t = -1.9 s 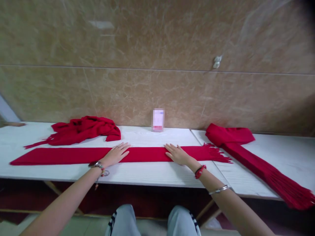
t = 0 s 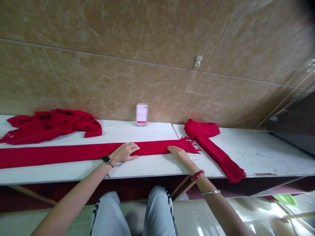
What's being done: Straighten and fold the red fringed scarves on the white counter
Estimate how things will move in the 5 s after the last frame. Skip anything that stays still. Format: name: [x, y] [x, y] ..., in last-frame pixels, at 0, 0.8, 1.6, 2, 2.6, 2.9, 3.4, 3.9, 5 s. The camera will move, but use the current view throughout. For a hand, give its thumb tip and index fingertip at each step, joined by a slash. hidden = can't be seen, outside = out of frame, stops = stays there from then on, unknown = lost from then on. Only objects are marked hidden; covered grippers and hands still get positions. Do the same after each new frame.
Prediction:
long red fringed scarf: [96, 152] [90, 151] [94, 153] [95, 155] [91, 156] [96, 154] [98, 154] [98, 153] [96, 155]
left hand: [138, 156]/[140, 150] [138, 155]/[140, 151] [138, 157]/[141, 151] [137, 154]/[140, 151] [140, 155]/[144, 151] [144, 157]/[150, 151] [144, 157]/[150, 152] [145, 157]/[150, 152] [153, 151]/[154, 144]
right hand: [172, 152]/[166, 149] [171, 151]/[168, 150] [172, 153]/[168, 152] [171, 153]/[167, 149] [168, 151]/[164, 147] [165, 155]/[160, 152] [159, 153]/[156, 152] [160, 152]/[157, 151] [183, 147]/[181, 143]

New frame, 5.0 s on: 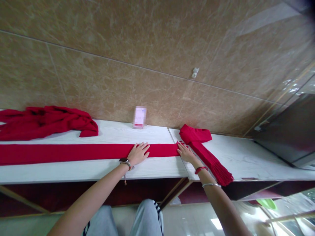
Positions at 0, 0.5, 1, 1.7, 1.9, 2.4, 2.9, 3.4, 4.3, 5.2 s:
long red fringed scarf: [89, 152] [89, 152] [89, 152] [89, 152] [89, 152] [89, 152] [89, 152] [89, 152] [83, 158] [100, 156]
left hand: [149, 153]/[151, 147] [148, 155]/[148, 147] [91, 154]/[93, 146] [30, 157]/[28, 149] [18, 156]/[7, 149] [7, 159]/[19, 155] unknown
right hand: [178, 151]/[176, 146] [162, 154]/[160, 148] [131, 151]/[130, 142] [122, 154]/[118, 149] [137, 151]/[133, 147] [38, 163]/[42, 152] [35, 165]/[39, 155] [36, 165]/[39, 155] [21, 169]/[23, 161] [87, 125]/[81, 133]

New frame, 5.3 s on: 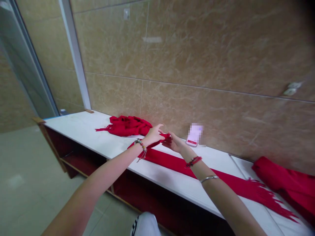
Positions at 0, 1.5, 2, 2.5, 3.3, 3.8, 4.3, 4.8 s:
long red fringed scarf: [176, 164] [206, 157] [162, 139] [184, 156] [195, 160] [196, 160] [182, 155] [171, 153]
left hand: [163, 138]/[164, 126] [188, 149]/[187, 149] [152, 122]/[150, 122] [170, 145]/[168, 144] [140, 147]/[140, 141] [147, 147]/[144, 138] [125, 135]/[126, 128] [110, 128]/[113, 128]

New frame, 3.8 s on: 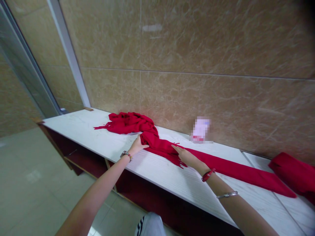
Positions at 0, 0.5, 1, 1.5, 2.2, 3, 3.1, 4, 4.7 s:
long red fringed scarf: [202, 159] [186, 155] [173, 153] [167, 152] [171, 153] stops
left hand: [147, 145]/[144, 135] [122, 133]/[124, 125] [107, 127]/[110, 126] [100, 138]/[107, 135] [126, 144]/[128, 138] [147, 149]/[151, 144] [157, 149]/[160, 144] [190, 153]/[191, 148] [190, 156]/[191, 151]
right hand: [182, 155]/[171, 145] [187, 161]/[176, 154] [184, 162]/[177, 154] [180, 163]/[174, 156] [164, 161]/[159, 154] [178, 158]/[176, 148] [188, 158]/[185, 149] [209, 163]/[204, 154] [255, 173]/[249, 164]

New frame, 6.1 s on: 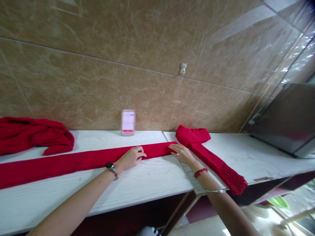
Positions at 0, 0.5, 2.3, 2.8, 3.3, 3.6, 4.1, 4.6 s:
long red fringed scarf: [89, 160] [88, 159] [85, 161] [78, 160] [80, 161] [85, 160] stops
left hand: [143, 157]/[147, 157] [145, 162]/[152, 157] [145, 161]/[148, 153] [144, 158]/[147, 152] [135, 152]/[140, 147] [135, 152]/[139, 146] [134, 151]/[137, 145] [134, 150]/[137, 146]
right hand: [172, 152]/[167, 148] [167, 152]/[164, 152] [175, 142]/[174, 139] [170, 132]/[169, 132] [152, 143]/[154, 149] [149, 145]/[150, 148] [151, 148]/[150, 139] [141, 158]/[135, 153]

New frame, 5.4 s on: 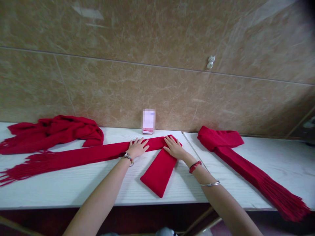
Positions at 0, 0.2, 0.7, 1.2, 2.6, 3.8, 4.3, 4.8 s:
long red fringed scarf: [112, 151] [112, 151] [112, 151] [112, 151] [125, 151] [150, 157] [153, 161] [154, 162]
left hand: [149, 147]/[148, 141] [148, 146]/[148, 140] [149, 148]/[150, 142] [148, 147]/[149, 141] [84, 143]/[85, 139] [140, 153]/[146, 140] [143, 139]/[148, 133] [148, 150]/[151, 149]

